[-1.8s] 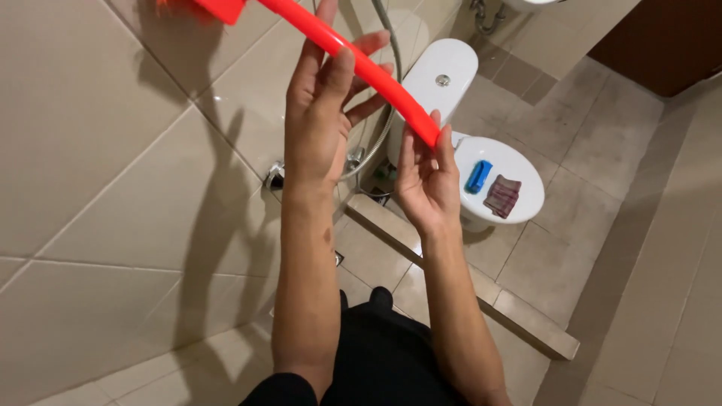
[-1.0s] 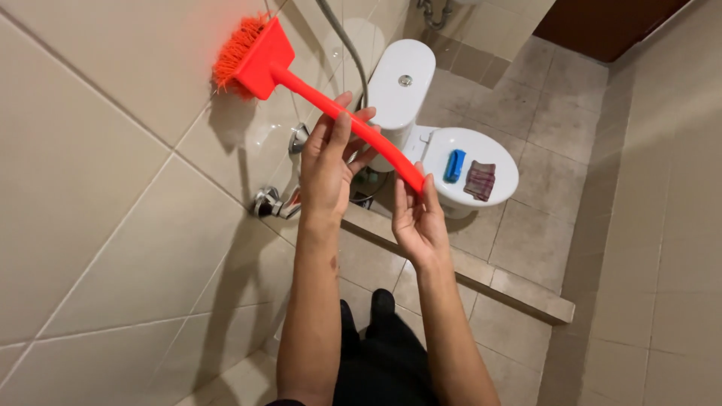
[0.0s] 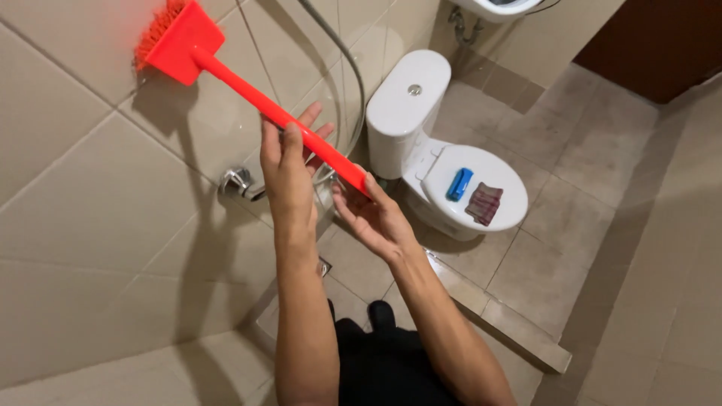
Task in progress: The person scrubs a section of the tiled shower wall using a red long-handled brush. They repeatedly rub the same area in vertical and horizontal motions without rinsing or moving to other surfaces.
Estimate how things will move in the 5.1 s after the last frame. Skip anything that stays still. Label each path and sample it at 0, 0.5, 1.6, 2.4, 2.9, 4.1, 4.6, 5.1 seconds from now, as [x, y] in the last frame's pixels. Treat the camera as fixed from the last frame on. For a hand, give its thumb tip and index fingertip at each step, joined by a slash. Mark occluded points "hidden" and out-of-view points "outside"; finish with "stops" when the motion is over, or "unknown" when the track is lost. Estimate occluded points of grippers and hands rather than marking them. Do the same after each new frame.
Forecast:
red long-handled brush: [255, 98] [258, 110] [217, 53] [210, 86] [196, 67] [212, 91] [207, 85] [224, 111]
left hand: [289, 124]/[267, 100] [293, 128]/[252, 109] [260, 114]/[206, 60] [233, 134]/[207, 99] [239, 127]/[177, 70] [249, 135]/[192, 87] [248, 129]/[187, 78] [251, 141]/[195, 98]
right hand: [371, 176]/[354, 169] [352, 192]/[333, 182] [311, 169]/[300, 151] [307, 184]/[297, 170] [302, 179]/[292, 162] [301, 193]/[282, 162] [301, 184]/[282, 154] [300, 197]/[284, 163]

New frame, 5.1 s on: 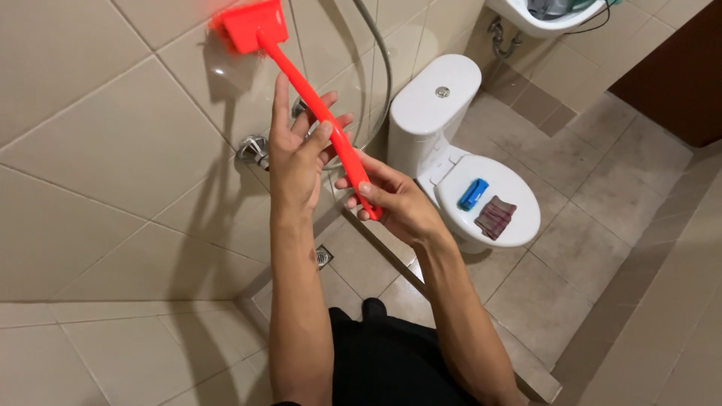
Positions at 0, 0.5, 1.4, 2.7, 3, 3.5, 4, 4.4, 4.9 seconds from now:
red long-handled brush: [307, 92] [301, 76] [307, 90] [292, 71] [293, 62] [295, 62] [299, 86] [277, 87] [198, 14]
left hand: [327, 124]/[282, 77] [331, 117]/[285, 67] [332, 122]/[289, 82] [322, 111]/[277, 67] [324, 106]/[278, 61] [329, 111]/[280, 63] [330, 128]/[284, 85] [311, 130]/[262, 84] [241, 72]/[190, 5]
right hand: [362, 185]/[349, 151] [362, 182]/[350, 149] [362, 187]/[349, 156] [358, 177]/[350, 141] [359, 176]/[349, 137] [363, 180]/[351, 141] [369, 187]/[354, 152] [349, 194]/[338, 152] [312, 151]/[298, 97]

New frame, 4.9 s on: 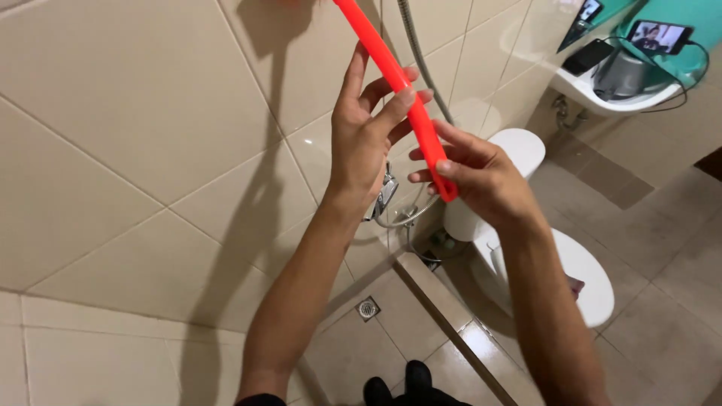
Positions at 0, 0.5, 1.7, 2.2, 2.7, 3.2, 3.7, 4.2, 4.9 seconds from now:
red long-handled brush: [376, 47] [365, 97] [471, 67] [435, 126] [347, 189] [304, 205] [353, 132] [429, 77] [408, 69]
left hand: [407, 94]/[367, 40] [386, 138]/[362, 88] [493, 103]/[448, 40] [469, 174]/[412, 111] [377, 236]/[324, 169] [335, 252]/[289, 181] [385, 184]/[337, 114] [457, 129]/[405, 69] [430, 121]/[394, 64]
right hand: [440, 167]/[428, 121] [414, 202]/[410, 163] [514, 175]/[491, 122] [497, 231]/[469, 180] [427, 286]/[399, 230] [390, 301]/[365, 246] [432, 249]/[407, 188] [491, 196]/[462, 147] [466, 201]/[438, 143]

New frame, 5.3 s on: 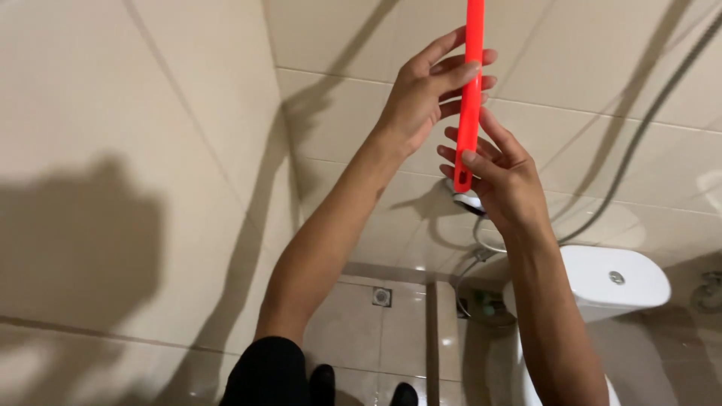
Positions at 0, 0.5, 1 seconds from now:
red long-handled brush: [475, 27] [397, 42] [416, 39]
left hand: [471, 67]/[473, 31] [394, 71]/[397, 38] [420, 60]/[427, 26]
right hand: [467, 152]/[475, 109] [408, 156]/[413, 112] [438, 147]/[440, 103]

